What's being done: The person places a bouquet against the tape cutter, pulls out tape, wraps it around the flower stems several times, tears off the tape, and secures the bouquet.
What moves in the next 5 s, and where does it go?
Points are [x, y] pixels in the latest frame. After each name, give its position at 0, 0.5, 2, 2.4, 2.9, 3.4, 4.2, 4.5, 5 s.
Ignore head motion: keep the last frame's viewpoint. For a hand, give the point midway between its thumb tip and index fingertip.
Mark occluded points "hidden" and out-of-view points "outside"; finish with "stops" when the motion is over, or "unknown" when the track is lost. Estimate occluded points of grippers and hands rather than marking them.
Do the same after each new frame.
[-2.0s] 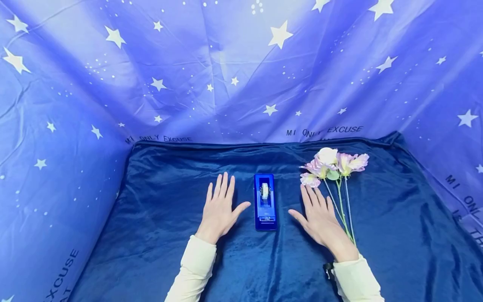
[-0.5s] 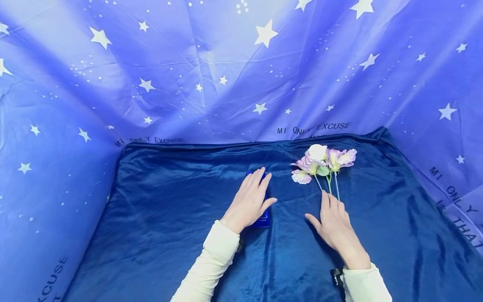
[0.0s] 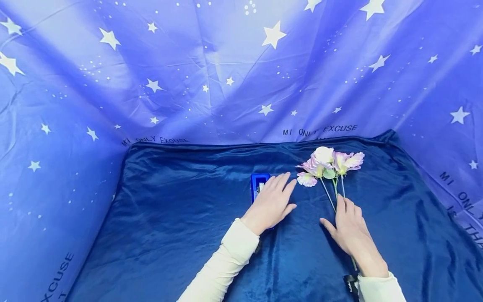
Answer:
left hand: [302, 192] [316, 196] [334, 201] [334, 205] [344, 204] [347, 205] [355, 207] stops
right hand: [337, 208] [345, 208] [354, 215] [353, 217] [351, 219] [350, 224] [350, 230] stops

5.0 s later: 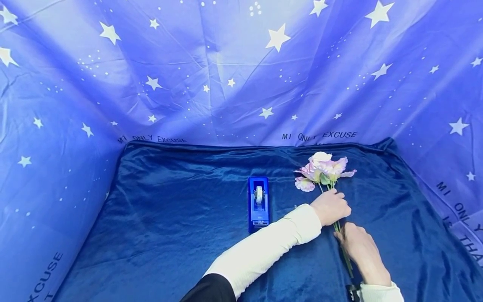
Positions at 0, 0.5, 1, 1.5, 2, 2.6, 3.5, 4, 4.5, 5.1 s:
bouquet of pink and white flowers: [330, 187] [328, 187] [328, 186] [327, 183] [325, 179] [320, 174] [318, 167] [315, 165] [304, 161] [290, 159]
left hand: [350, 216] [350, 216] [349, 215] [346, 211] [345, 205] [342, 199] [339, 194] [337, 190] [327, 186] [315, 182]
right hand: [347, 237] [346, 238] [347, 236] [344, 234] [344, 229] [342, 224] [337, 221] [334, 219] [327, 214] [317, 207]

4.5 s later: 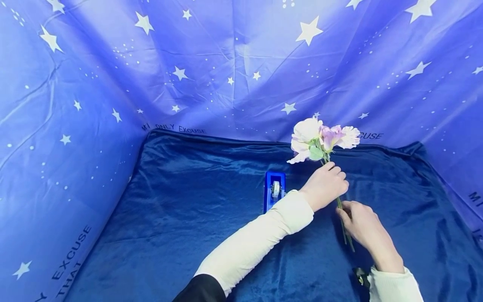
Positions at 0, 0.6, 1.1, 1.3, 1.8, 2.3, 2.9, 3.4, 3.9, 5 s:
bouquet of pink and white flowers: [325, 159] [311, 156] [297, 156] [289, 158] [275, 160] [263, 165] [248, 174] [241, 185] [237, 198] [234, 217]
left hand: [348, 187] [336, 181] [325, 180] [318, 179] [305, 176] [291, 173] [277, 181] [272, 189] [265, 199] [267, 226]
right hand: [346, 215] [336, 207] [329, 203] [327, 201] [321, 199] [316, 200] [309, 201] [307, 207] [307, 215] [304, 231]

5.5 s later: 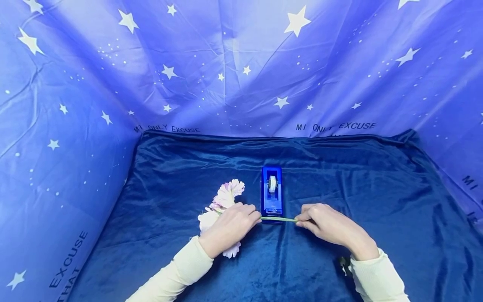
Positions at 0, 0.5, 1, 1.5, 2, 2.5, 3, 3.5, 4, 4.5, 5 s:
right hand: [303, 227] [305, 228] [306, 226] [297, 221] [286, 211] [281, 212] [279, 211] [278, 210] [279, 207] stops

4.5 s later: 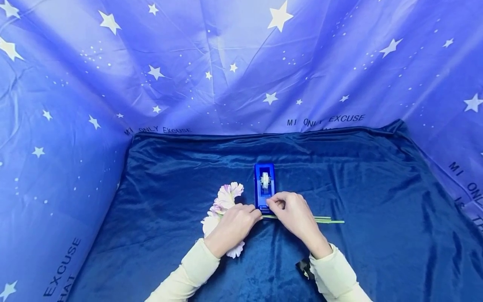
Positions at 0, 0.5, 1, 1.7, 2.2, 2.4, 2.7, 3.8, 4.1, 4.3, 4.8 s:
right hand: [275, 204] [274, 205] [273, 203] [272, 207] [273, 208] [273, 209] [271, 214] [273, 222] stops

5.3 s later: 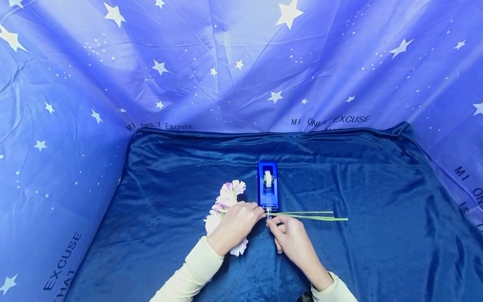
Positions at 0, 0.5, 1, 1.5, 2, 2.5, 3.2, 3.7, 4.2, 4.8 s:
right hand: [273, 224] [273, 225] [274, 225] [275, 223] [278, 225] [280, 223] [281, 222] [282, 214] stops

